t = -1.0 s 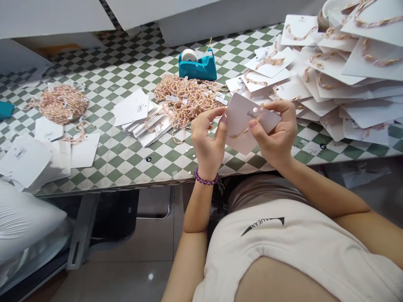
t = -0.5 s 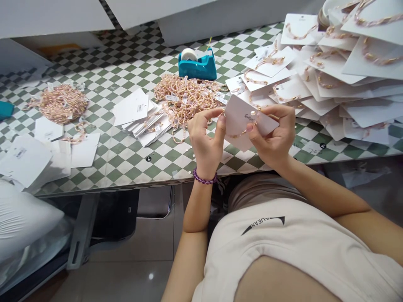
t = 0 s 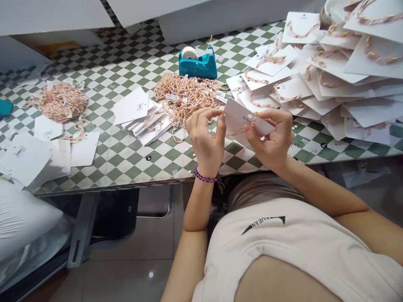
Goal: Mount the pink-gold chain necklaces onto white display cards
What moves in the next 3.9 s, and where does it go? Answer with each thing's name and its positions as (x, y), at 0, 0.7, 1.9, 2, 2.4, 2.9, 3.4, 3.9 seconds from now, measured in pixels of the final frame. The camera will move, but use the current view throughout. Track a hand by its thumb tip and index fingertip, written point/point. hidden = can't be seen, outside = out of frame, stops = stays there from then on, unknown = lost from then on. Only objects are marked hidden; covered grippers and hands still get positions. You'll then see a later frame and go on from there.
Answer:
white display card: (246, 122) (250, 122) (254, 132) (254, 132) (245, 120) (241, 114) (242, 115) (237, 117)
pink-gold chain necklace: (241, 130) (244, 132) (250, 147) (251, 148) (249, 132) (246, 132) (246, 133) (243, 138)
left hand: (223, 114)/(224, 114) (230, 116)/(228, 116) (237, 128)/(231, 134) (240, 129)/(234, 134) (236, 126)/(235, 115) (221, 118)/(230, 108) (220, 118)/(230, 108) (218, 118)/(228, 106)
right hand: (247, 129)/(258, 116) (253, 127)/(264, 113) (262, 119)/(268, 108) (262, 122)/(268, 110) (273, 108)/(277, 84) (266, 111)/(268, 91) (267, 111)/(259, 97) (260, 113)/(249, 104)

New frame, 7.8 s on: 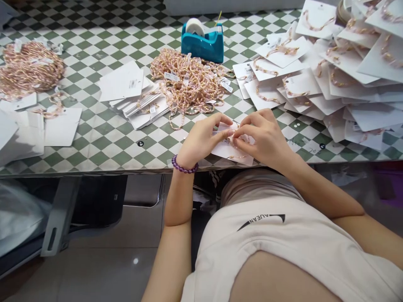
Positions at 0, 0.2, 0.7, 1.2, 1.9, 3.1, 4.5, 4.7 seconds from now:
pink-gold chain necklace: (236, 141) (235, 141) (238, 144) (238, 145) (237, 145) (239, 145) stops
left hand: (232, 131)/(232, 127) (228, 130)/(232, 126) (224, 128)/(230, 125) (223, 128)/(230, 126) (221, 132)/(226, 128) (239, 146)/(235, 143) stops
right hand: (234, 136)/(234, 138) (236, 135)/(235, 139) (249, 139)/(250, 143) (252, 146)/(252, 148) (250, 154)/(248, 149) (248, 151)/(244, 150) (239, 59)/(237, 63) (217, 29)/(216, 27)

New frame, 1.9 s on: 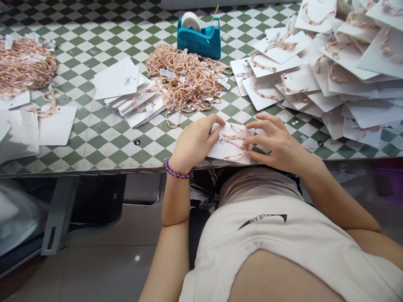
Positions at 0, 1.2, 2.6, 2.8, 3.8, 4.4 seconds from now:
left hand: (219, 130)/(223, 126) (236, 144)/(233, 141) (238, 143)/(231, 143) stops
right hand: (248, 151)/(245, 147) (246, 148)/(242, 148) (236, 54)/(235, 59) (213, 22)/(213, 21) outside/(219, 2) (228, 4)/(233, 26)

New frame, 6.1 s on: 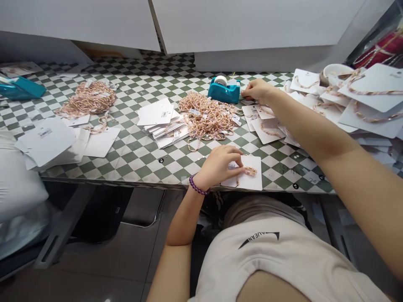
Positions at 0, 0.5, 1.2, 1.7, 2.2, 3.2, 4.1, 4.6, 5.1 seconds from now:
right hand: (240, 94)/(246, 92) (239, 98)/(246, 95) (251, 175)/(258, 173) (248, 172)/(252, 173) (247, 177)/(250, 183) (246, 170)/(247, 169) (248, 170)/(250, 169) (250, 171)/(249, 169) (248, 175)/(249, 172)

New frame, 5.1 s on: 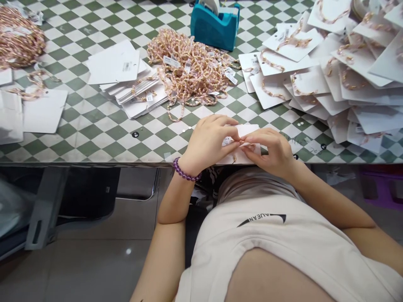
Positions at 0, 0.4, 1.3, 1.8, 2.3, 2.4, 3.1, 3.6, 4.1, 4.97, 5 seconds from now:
pink-gold chain necklace: (242, 145) (242, 145) (243, 143) (244, 144) (245, 144) (245, 144) (242, 146) (247, 143) (248, 143) (251, 145) (251, 145)
left hand: (239, 142)/(237, 143) (239, 143)/(236, 143) (242, 138)/(236, 140) (243, 136)/(242, 137) (240, 134)/(241, 134) (239, 134)/(242, 131) (240, 131)/(242, 128) (245, 146)/(246, 148) (242, 145)/(249, 144) stops
right hand: (244, 148)/(246, 144) (243, 143)/(242, 127) (240, 144)/(247, 123) (241, 143)/(255, 108) (241, 144)/(260, 101) (240, 144)/(259, 101) (243, 143)/(257, 107) (244, 142)/(254, 107) (242, 143)/(253, 109) (251, 158)/(257, 127) (251, 158)/(257, 127)

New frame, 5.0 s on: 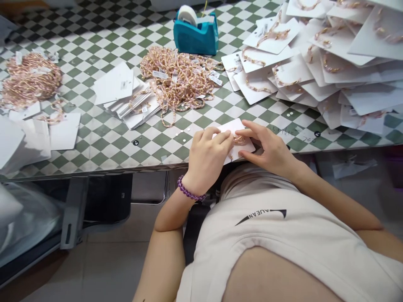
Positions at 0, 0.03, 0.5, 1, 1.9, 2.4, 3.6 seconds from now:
white display card: (234, 141) (234, 141) (231, 142) (237, 127) (240, 137) (239, 135) (238, 119)
pink-gold chain necklace: (238, 140) (238, 140) (235, 139) (236, 122) (239, 134) (239, 131) (235, 92)
left hand: (231, 142)/(237, 141) (232, 143)/(238, 141) (234, 140)/(231, 135) (227, 117)/(223, 114) (235, 138)/(233, 134) (243, 136)/(236, 126) (218, 134)/(230, 110)

